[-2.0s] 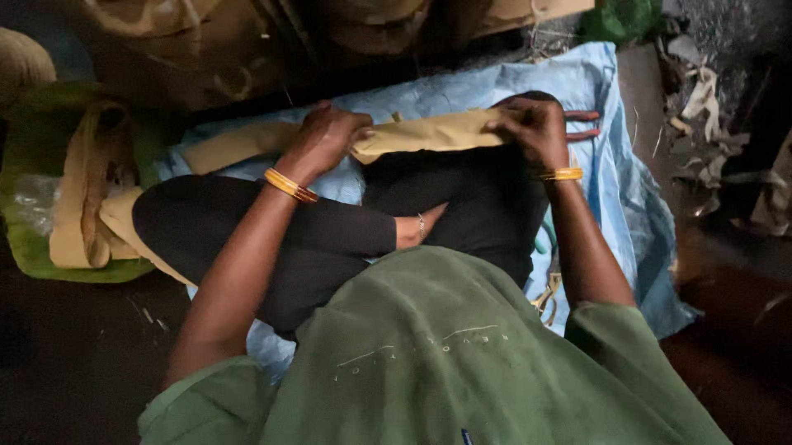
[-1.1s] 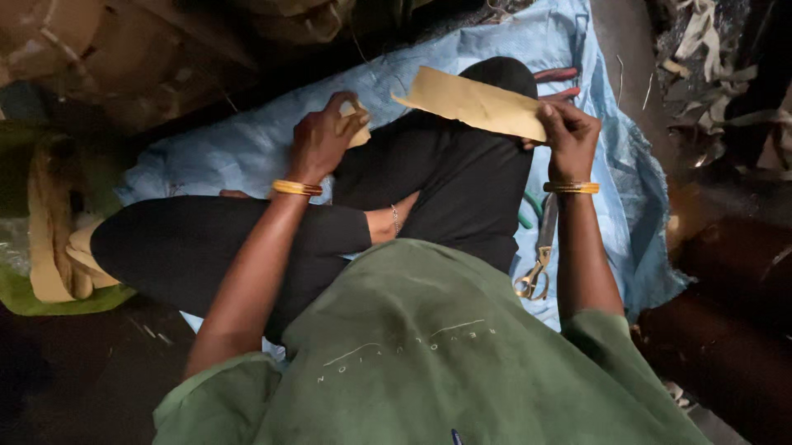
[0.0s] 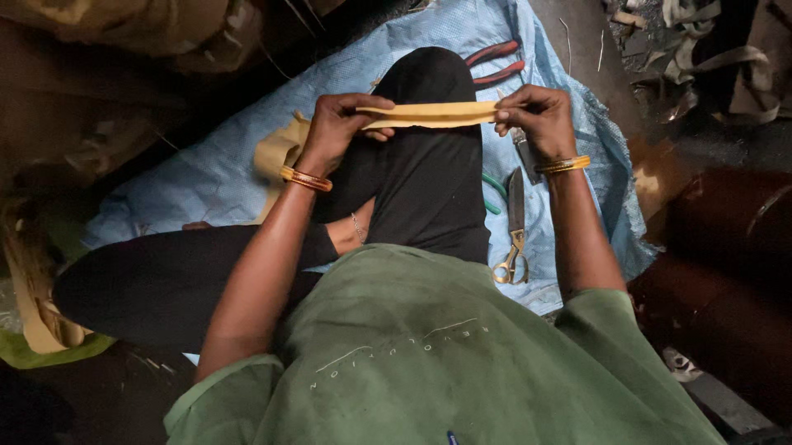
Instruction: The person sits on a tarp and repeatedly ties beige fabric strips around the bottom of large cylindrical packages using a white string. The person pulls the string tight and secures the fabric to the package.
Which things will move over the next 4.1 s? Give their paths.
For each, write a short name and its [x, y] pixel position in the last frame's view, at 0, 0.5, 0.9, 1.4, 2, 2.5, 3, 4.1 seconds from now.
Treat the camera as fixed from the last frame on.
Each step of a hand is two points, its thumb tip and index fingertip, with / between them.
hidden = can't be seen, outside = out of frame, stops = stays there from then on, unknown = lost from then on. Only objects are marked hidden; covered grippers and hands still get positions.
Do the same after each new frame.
beige fabric strip: [433, 115] [432, 120] [436, 121] [375, 101] [368, 84] [403, 116] [409, 132] [482, 25]
left hand: [377, 112]/[388, 102] [373, 126]/[385, 120] [394, 124]/[402, 120] [334, 154]/[339, 141] [329, 135]/[343, 109] [390, 49]/[397, 34] [407, 45]/[417, 22] outside
right hand: [500, 111]/[501, 107] [495, 107]/[489, 112] [477, 103]/[475, 100] outside outside outside [460, 55]/[425, 25] outside

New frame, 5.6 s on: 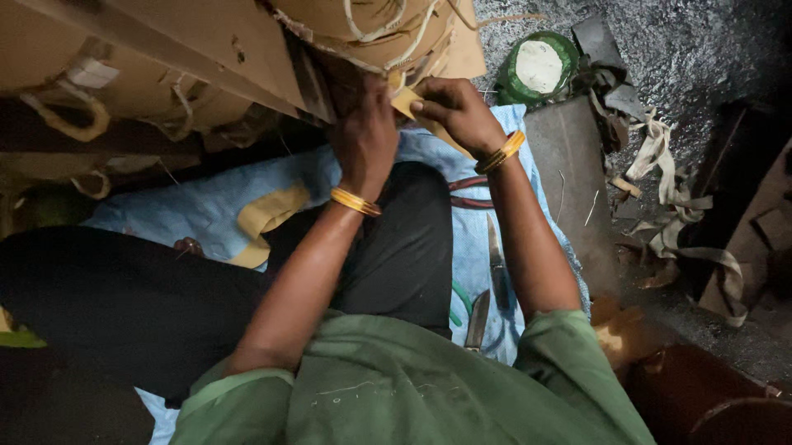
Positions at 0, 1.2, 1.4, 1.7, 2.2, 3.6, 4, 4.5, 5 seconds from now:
beige fabric strip: [418, 111] [394, 90] [413, 108] [398, 83] [335, 59] [404, 116] [397, 134] [391, 149] [338, 71]
left hand: [388, 94]/[382, 78] [395, 98]/[385, 81] [401, 99]/[390, 83] [390, 120]/[387, 93] [392, 98]/[368, 92] [417, 123]/[410, 112] [400, 145]/[396, 142] [385, 124]/[397, 126] [375, 99]/[376, 91]
right hand: [411, 107]/[406, 107] [407, 105]/[405, 96] [423, 122]/[422, 117] [422, 103]/[411, 96] [416, 111]/[387, 91] [398, 101]/[389, 94] [402, 104]/[384, 98] [402, 104]/[385, 92] [386, 94]/[394, 83]

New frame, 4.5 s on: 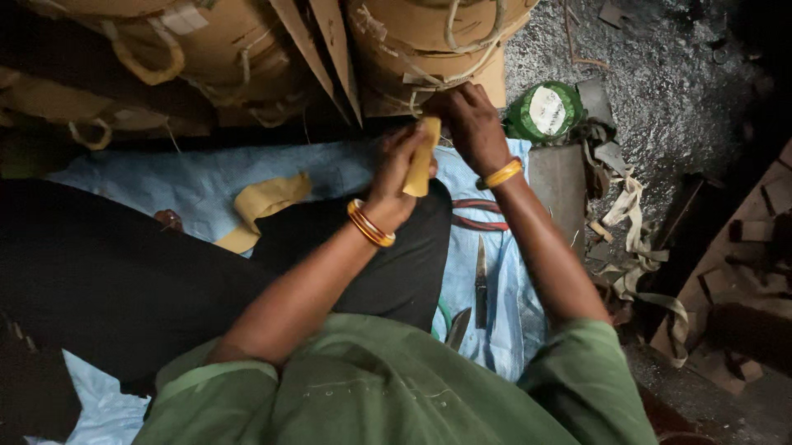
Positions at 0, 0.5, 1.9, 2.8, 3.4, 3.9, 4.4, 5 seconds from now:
beige fabric strip: [422, 157] [388, 74] [421, 162] [421, 85] [417, 124] [411, 150] [424, 96] [412, 114]
left hand: [420, 132]/[429, 137] [414, 108]/[415, 101] [419, 130]/[425, 140] [417, 102]/[414, 103] [417, 127]/[420, 120] [417, 119]/[418, 130] [417, 103]/[415, 103] [406, 111]/[415, 96]
right hand: [442, 117]/[431, 103] [430, 105]/[443, 96] [440, 129]/[425, 113] [419, 125]/[422, 97] [434, 127]/[418, 110] [429, 129]/[419, 105] [429, 113]/[444, 99] [412, 115]/[407, 108]

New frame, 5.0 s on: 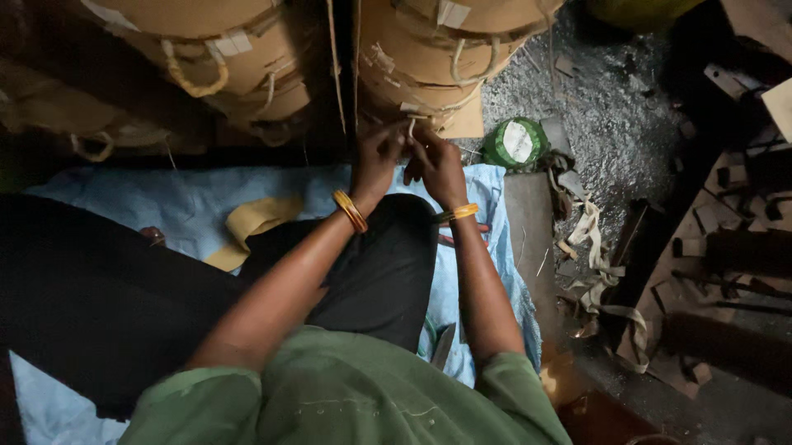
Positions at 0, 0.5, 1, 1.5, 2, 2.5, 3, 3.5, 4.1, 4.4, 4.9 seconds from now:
beige fabric strip: [410, 140] [403, 149] [412, 139] [429, 125] [407, 138] [407, 141] [407, 141] [430, 127] [407, 139] [407, 140] [417, 141]
left hand: [404, 137]/[412, 125] [405, 146]/[399, 144] [400, 144]/[407, 130] [415, 130]/[410, 130] [397, 135]/[403, 126] [398, 136]/[399, 137] [406, 122]/[409, 129] [416, 126]/[420, 127] [402, 130]/[403, 131] [405, 134]/[411, 134] [403, 128]/[403, 130]
right hand: [411, 140]/[405, 135] [417, 155]/[417, 135] [417, 146]/[415, 133] [422, 145]/[429, 135] [403, 143]/[409, 129] [410, 137]/[403, 142] [409, 151]/[412, 134] [423, 141]/[434, 133] [406, 142]/[405, 136] [410, 139]/[402, 137] [515, 165]/[535, 124]

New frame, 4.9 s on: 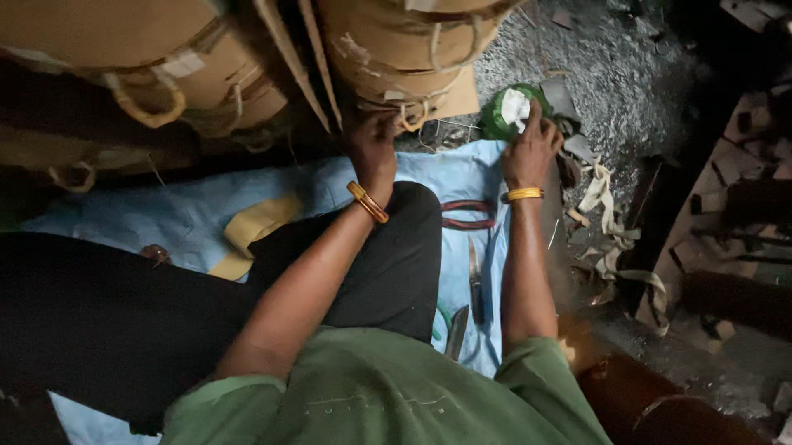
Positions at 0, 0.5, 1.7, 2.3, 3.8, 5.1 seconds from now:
beige fabric strip: [412, 125] [412, 123] [410, 119] [425, 112] [417, 118] hidden
long beige fabric strip: [254, 225] [254, 225] [254, 225] [254, 225] [254, 225] [257, 249]
left hand: [396, 113]/[396, 115] [397, 127]/[403, 115] [386, 126]/[396, 109] [412, 113]/[415, 100] [408, 121]/[412, 124] [272, 249]/[271, 237]
right hand: [518, 136]/[537, 91] [510, 143]/[521, 92] [404, 130]/[406, 122] [420, 111]/[425, 103] [415, 131]/[417, 107] [347, 219]/[354, 213]

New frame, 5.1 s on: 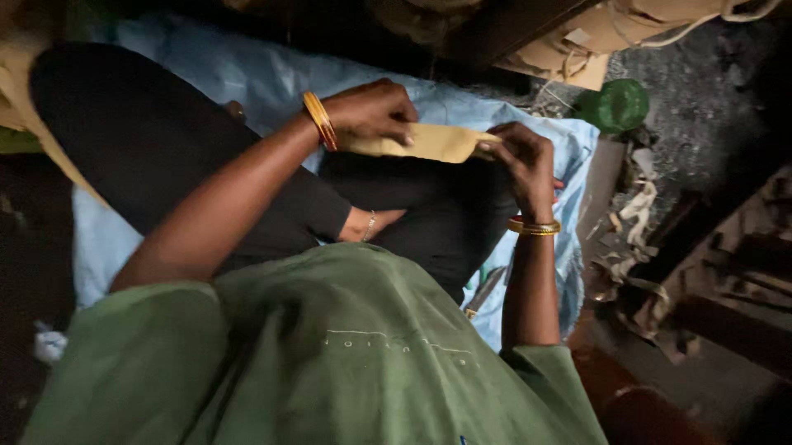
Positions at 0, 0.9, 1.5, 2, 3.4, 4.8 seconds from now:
long beige fabric strip: [369, 146] [388, 144] [355, 129] stops
beige fabric strip: [445, 142] [501, 163] [503, 179] [504, 187] [502, 169] [511, 170]
left hand: [412, 146]/[405, 136] [431, 118]/[421, 131] [481, 167]/[484, 159] [479, 169]/[490, 170] [469, 181]/[473, 183] [546, 127]/[553, 122]
right hand: [484, 144]/[488, 141] [547, 186]/[536, 179] [550, 199]/[541, 193] [537, 218]/[538, 212] [611, 118]/[655, 83] [582, 162]/[602, 119]

